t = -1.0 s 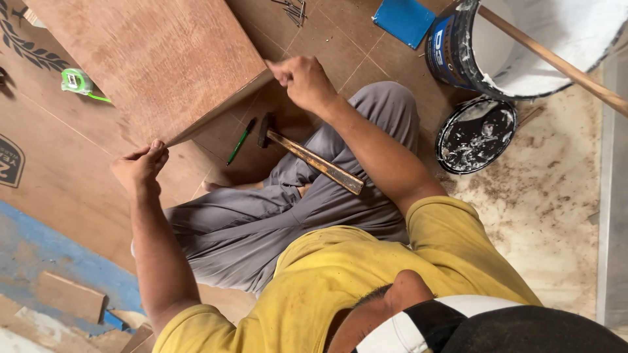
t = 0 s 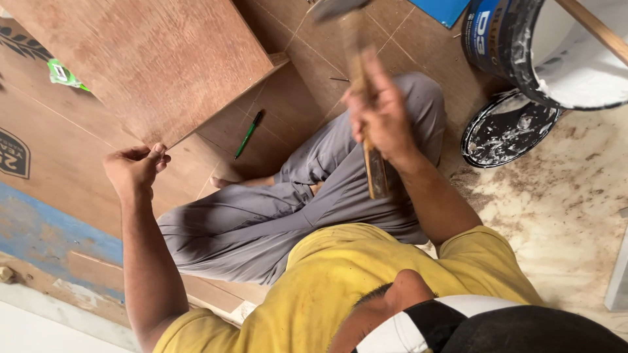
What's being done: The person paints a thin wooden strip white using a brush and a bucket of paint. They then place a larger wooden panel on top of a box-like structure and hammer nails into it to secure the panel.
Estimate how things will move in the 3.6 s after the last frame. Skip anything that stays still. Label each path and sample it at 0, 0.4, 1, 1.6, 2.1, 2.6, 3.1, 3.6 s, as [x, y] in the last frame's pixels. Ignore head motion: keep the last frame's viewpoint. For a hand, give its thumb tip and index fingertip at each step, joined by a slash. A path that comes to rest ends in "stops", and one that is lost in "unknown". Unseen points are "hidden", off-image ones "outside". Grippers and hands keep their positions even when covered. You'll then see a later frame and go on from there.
hammer with wooden handle: [361, 93] [332, 111] [328, 115] [341, 119] [332, 109] [329, 155] [330, 149] [330, 149]
right hand: [353, 97]/[368, 47] [327, 131]/[329, 78] [324, 138]/[330, 89] [331, 131]/[337, 89] [324, 129]/[327, 80] [315, 149]/[319, 123] [283, 107]/[277, 61] [280, 116]/[282, 51]

